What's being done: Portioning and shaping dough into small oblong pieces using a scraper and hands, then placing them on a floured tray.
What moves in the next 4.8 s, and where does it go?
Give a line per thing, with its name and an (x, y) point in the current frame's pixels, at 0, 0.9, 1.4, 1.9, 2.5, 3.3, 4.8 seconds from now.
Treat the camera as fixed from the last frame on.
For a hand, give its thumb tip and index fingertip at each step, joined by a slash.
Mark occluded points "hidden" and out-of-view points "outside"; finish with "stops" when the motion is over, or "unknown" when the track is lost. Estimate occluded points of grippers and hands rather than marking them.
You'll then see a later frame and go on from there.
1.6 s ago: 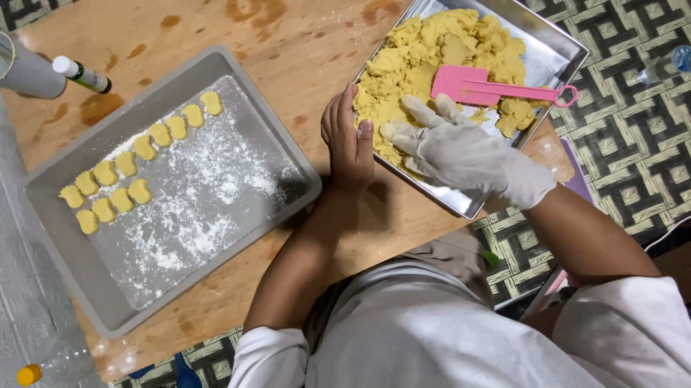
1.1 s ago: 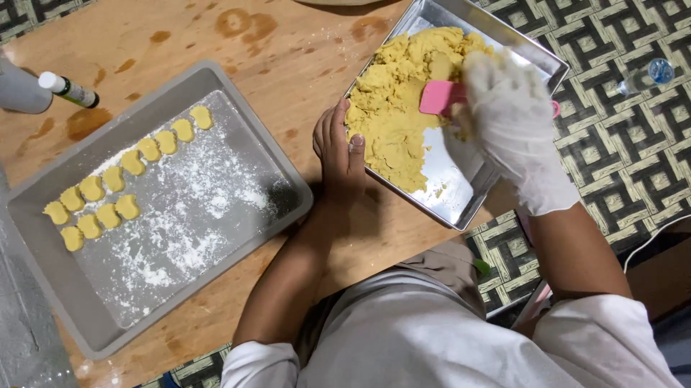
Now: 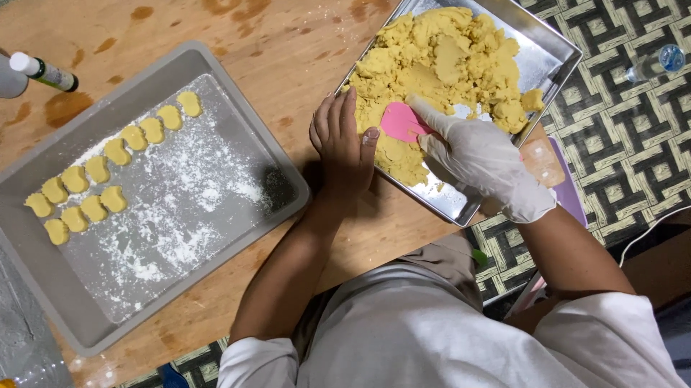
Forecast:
pink plastic spatula: (406, 123) (443, 100) (412, 139) (413, 126) (396, 139) (398, 139) (406, 107)
right hand: (430, 144)/(409, 94) (445, 142)/(437, 92) (438, 166)/(427, 119) (460, 129)/(421, 106) (398, 132)/(408, 122) (386, 140)/(409, 151) (412, 98)/(442, 120)

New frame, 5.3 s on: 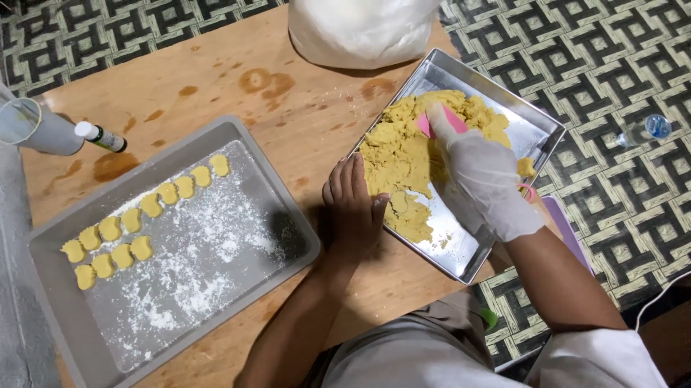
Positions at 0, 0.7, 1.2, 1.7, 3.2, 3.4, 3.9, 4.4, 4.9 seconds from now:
pink plastic spatula: (443, 122) (418, 184) (410, 202) (398, 198) (424, 186) (420, 190) (417, 189) (442, 173) (420, 210)
right hand: (429, 111)/(471, 145) (430, 203)/(428, 155) (438, 215)/(413, 185) (428, 208)/(408, 181) (483, 144)/(457, 136) (463, 148)/(440, 141) (445, 154)/(425, 149) (450, 146)/(431, 144) (431, 175)/(417, 172)

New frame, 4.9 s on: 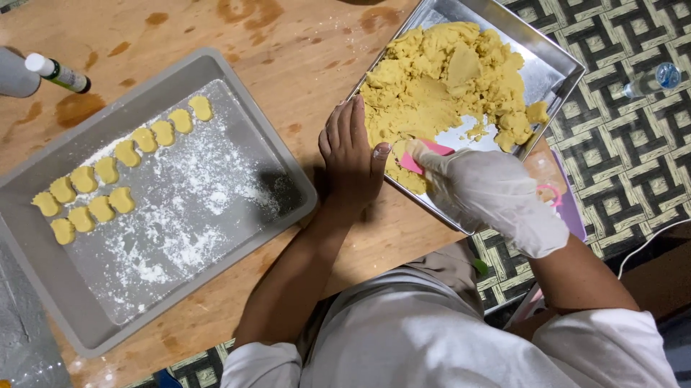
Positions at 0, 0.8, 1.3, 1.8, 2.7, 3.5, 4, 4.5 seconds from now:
pink plastic spatula: (423, 155) (413, 153) (434, 141) (440, 164) (433, 134) (419, 139) (409, 136) (426, 95)
right hand: (438, 115)/(421, 113) (412, 135)/(403, 133) (436, 144)/(427, 139) (441, 162)/(434, 156) (450, 145)/(448, 137) (447, 132)/(438, 133) (443, 113)/(429, 126) (406, 86)/(440, 113)

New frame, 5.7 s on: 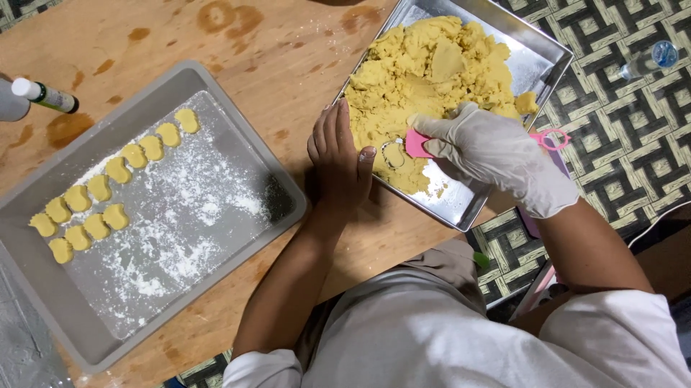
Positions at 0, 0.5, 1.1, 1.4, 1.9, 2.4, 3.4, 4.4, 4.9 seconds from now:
pink plastic spatula: (420, 143) (422, 130) (413, 146) (415, 147) (415, 149) (412, 151) (435, 106) (413, 148) (412, 150)
right hand: (411, 108)/(441, 112) (429, 138)/(450, 117) (425, 146)/(424, 112) (439, 131)/(437, 106) (421, 153)/(411, 138) (423, 146)/(408, 138) (412, 115)/(431, 117) (424, 139)/(425, 130) (434, 127)/(423, 140)

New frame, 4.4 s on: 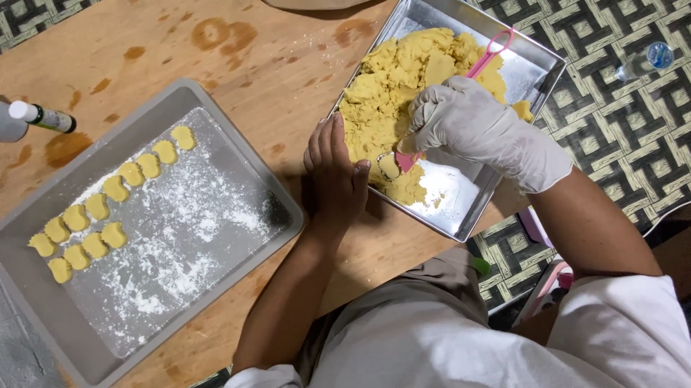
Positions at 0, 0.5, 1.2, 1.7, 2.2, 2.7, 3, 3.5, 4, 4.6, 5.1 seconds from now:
pink plastic spatula: (408, 158) (408, 160) (406, 164) (406, 173) (412, 180) (407, 146) (395, 148) (386, 146) (389, 147) (387, 150) (387, 155)
right hand: (419, 149)/(420, 141) (429, 137)/(419, 150) (410, 155)/(401, 164) (410, 180)/(411, 174) (418, 201)/(423, 190) (403, 190)/(416, 176) (392, 178)/(408, 165) (382, 163)/(407, 150) (374, 163)/(408, 154) (379, 159)/(399, 153) (387, 167)/(403, 162)

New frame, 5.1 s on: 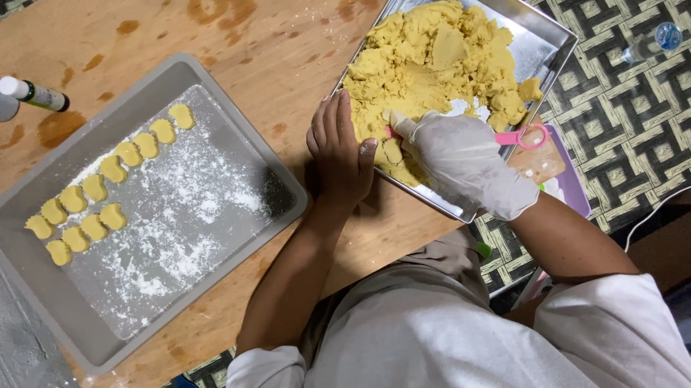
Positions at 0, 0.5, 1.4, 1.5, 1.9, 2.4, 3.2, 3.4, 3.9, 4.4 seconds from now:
pink plastic spatula: (393, 131) (412, 142) (415, 142) (419, 139) (421, 140) (419, 136) (419, 133) (422, 130) (431, 124) (435, 122)
small oblong yellow dough piece: (392, 151) (395, 145) (399, 144) (399, 140) (403, 141) (401, 144) (405, 138) (408, 135) (414, 126) (419, 124)
left hand: (375, 143)/(344, 95) (386, 155)/(373, 110) (398, 163)/(393, 127) (399, 163)/(393, 122) (401, 160)/(394, 117) (408, 166)/(397, 122) (408, 166)/(388, 112) (408, 161)/(380, 108) (400, 154)/(380, 142) (382, 155)/(390, 138)
right hand: (394, 144)/(409, 139) (406, 136)/(399, 130) (410, 139)/(400, 119) (414, 137)/(404, 119) (419, 139)/(403, 119) (415, 137)/(402, 118) (416, 131)/(408, 121) (417, 132)/(408, 116) (435, 126)/(419, 108) (439, 120)/(424, 99)

